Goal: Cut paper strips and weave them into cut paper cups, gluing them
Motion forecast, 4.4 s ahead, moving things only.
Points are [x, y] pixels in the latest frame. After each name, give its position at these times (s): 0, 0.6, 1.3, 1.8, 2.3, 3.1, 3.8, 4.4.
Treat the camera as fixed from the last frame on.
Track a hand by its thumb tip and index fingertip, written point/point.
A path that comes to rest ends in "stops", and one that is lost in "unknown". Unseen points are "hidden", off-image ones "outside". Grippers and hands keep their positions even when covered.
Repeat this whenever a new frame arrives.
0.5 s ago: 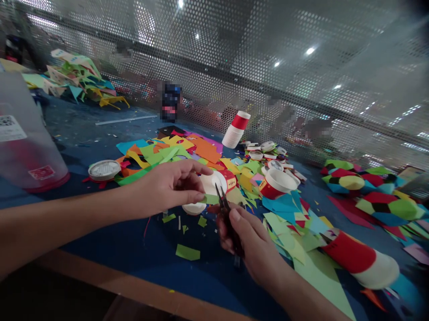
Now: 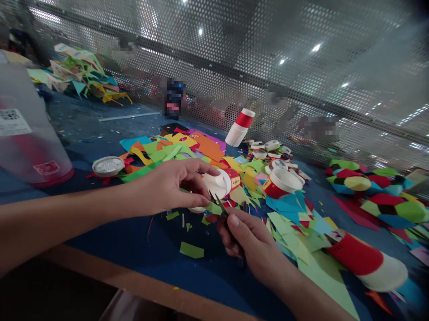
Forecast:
light green paper strip: [214, 208] [212, 207] [210, 207] [210, 207] [212, 206] [217, 195] [219, 202] [217, 202]
left hand: [209, 202]/[219, 176] [209, 204]/[210, 181] [208, 202]/[212, 178] [209, 204]/[211, 177] [210, 204]/[210, 172] [214, 191]/[204, 175] [215, 201]/[208, 186] [212, 201]/[211, 176]
right hand: [224, 210]/[215, 231] [221, 213]/[207, 229] [219, 213]/[206, 226] [219, 213]/[207, 228] [219, 212]/[211, 229] [229, 204]/[214, 218] [231, 204]/[219, 220] [229, 210]/[215, 225]

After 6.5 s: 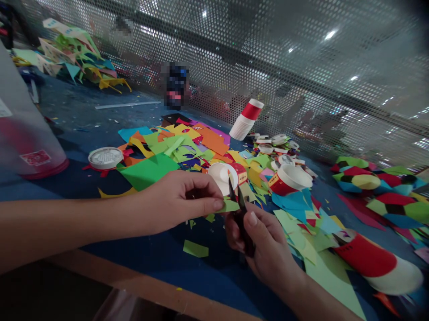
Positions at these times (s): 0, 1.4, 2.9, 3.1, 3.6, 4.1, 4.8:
black scissors: [241, 214] [233, 215] [232, 216] [233, 216] [233, 216] [236, 213] [245, 217]
light green paper strip: [229, 206] [222, 208] [222, 208] [222, 208] [222, 207] [220, 214] [217, 215]
left hand: [226, 205]/[217, 210] [212, 205]/[210, 211] [211, 205]/[210, 211] [211, 205]/[210, 211] [212, 204]/[210, 210] [209, 212]/[211, 219] [209, 214]/[209, 218]
right hand: [242, 209]/[231, 228] [235, 216]/[216, 227] [232, 214]/[215, 227] [233, 214]/[215, 227] [233, 215]/[211, 222] [215, 225]/[228, 222] [214, 220]/[222, 221]

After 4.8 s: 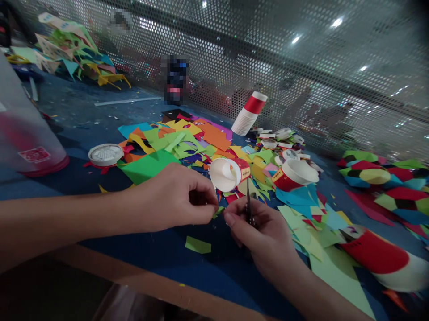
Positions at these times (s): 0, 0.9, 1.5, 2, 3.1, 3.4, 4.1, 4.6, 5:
black scissors: [249, 212] [261, 205] [244, 202] [241, 200] [232, 212] [233, 210] [241, 208] [274, 187] [259, 202]
light green paper strip: [219, 211] [221, 199] [218, 181] [214, 210] [212, 233] [214, 231] [211, 225] [204, 200] [228, 179]
left hand: [211, 210]/[212, 214] [217, 195]/[209, 202] [221, 183]/[221, 180] [221, 196]/[212, 197] [220, 210]/[211, 212] [222, 210]/[210, 214] [223, 208]/[211, 205] [216, 183]/[223, 176] [213, 165]/[198, 160]
right hand: [216, 216]/[225, 217] [238, 194]/[246, 211] [235, 205]/[234, 207] [241, 206]/[225, 204] [230, 210]/[223, 228] [232, 212]/[221, 228] [243, 203]/[229, 223] [266, 193]/[263, 176] [245, 207]/[249, 204]

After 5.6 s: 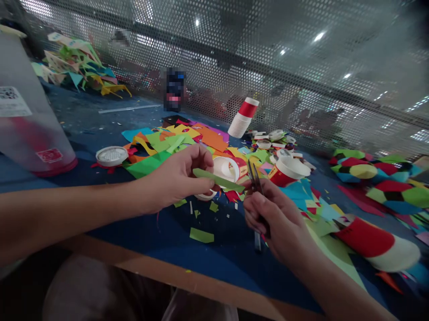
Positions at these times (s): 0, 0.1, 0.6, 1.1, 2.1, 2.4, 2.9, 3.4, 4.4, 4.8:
black scissors: [257, 189] [260, 189] [262, 197] [261, 202] [240, 201] [242, 204] [241, 202] [248, 202] [234, 214] [234, 218]
light green paper strip: [219, 180] [219, 182] [223, 189] [227, 191] [236, 194] [233, 195] [232, 195] [229, 195] hidden hidden
left hand: [215, 184]/[209, 167] [217, 186]/[214, 170] [222, 196]/[231, 187] [214, 151]/[222, 149] [229, 202]/[227, 197] [230, 201]/[229, 197] [230, 203]/[228, 196] [226, 198]/[225, 194] [231, 206]/[226, 203] [225, 209]/[223, 200]
right hand: [247, 188]/[241, 190] [244, 191]/[244, 194] [234, 196]/[238, 199] [252, 187]/[250, 196] [237, 202]/[232, 216] [240, 206]/[234, 222] [238, 203]/[233, 217] [247, 198]/[236, 209] [249, 192]/[231, 225] [240, 205]/[224, 219]

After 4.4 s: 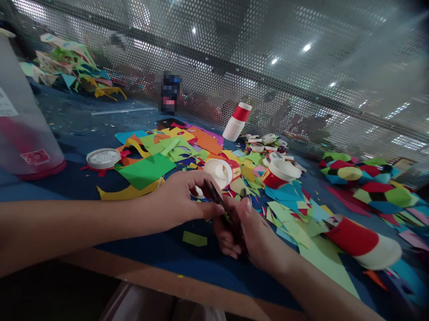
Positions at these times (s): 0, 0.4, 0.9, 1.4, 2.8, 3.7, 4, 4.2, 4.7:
black scissors: [227, 216] [226, 219] [227, 213] [240, 204] [229, 208] [230, 203] [236, 208] [235, 207] [233, 207]
light green paper strip: hidden hidden [214, 197] [215, 161] [217, 198] [216, 198] [220, 195] [224, 192] [224, 199]
left hand: [224, 208]/[219, 205] [218, 211]/[216, 201] [217, 203]/[222, 182] [215, 166]/[209, 161] [216, 198]/[209, 180] [216, 198]/[204, 183] [218, 195]/[216, 183] [220, 191]/[217, 186] [220, 203]/[212, 206]
right hand: [241, 193]/[224, 227] [231, 206]/[216, 221] [239, 208]/[220, 226] [238, 197]/[223, 210] [227, 206]/[231, 227] [228, 203]/[229, 226] [235, 203]/[225, 222] stops

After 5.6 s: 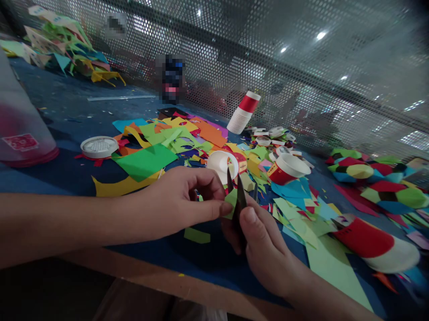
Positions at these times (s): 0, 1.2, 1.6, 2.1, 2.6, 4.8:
black scissors: [238, 208] [248, 205] [278, 183] [285, 223] [279, 212] [279, 212]
light green paper strip: [230, 202] [224, 203] [217, 196] [212, 182] [227, 238] hidden
translucent pen with black ends: hidden hidden [264, 211] [264, 211] [264, 211] [307, 234]
left hand: [232, 206]/[217, 208] [221, 207]/[214, 207] [213, 192]/[216, 193] [214, 187]/[210, 184] [229, 228]/[222, 222] unknown
right hand: [239, 203]/[227, 225] [256, 201]/[230, 210] [264, 180]/[272, 194] [278, 194]/[292, 189] [248, 250]/[240, 265] [242, 229]/[255, 238]

